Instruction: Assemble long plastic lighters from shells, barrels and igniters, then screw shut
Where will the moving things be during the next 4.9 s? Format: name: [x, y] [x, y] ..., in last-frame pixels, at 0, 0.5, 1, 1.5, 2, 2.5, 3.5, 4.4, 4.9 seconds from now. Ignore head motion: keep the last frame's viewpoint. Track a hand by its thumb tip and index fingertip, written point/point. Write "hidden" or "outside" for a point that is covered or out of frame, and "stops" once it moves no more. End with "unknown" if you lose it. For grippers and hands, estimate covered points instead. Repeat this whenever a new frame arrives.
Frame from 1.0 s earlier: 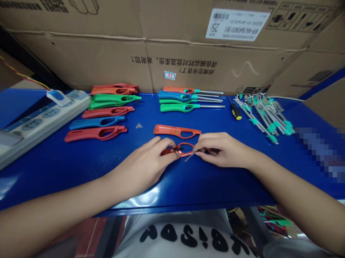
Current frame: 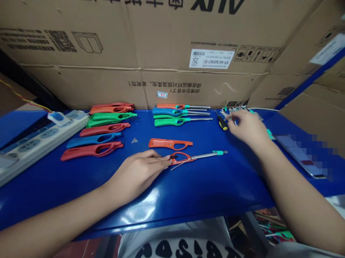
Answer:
red lighter shell with metal barrel: [180, 159] [180, 159] [180, 160] [181, 159] [180, 162] [177, 162] [175, 165] [175, 165] [178, 163]
small teal plastic trigger: hidden hidden hidden [230, 110] [203, 138] [191, 141] [176, 161] stops
left hand: [166, 168]/[174, 164] [165, 167]/[175, 163] [164, 166]/[174, 163] [165, 166]/[176, 164] [166, 166]/[173, 165] [166, 168]/[172, 161] [169, 170]/[172, 162] [169, 170]/[181, 161] [167, 173]/[176, 163]

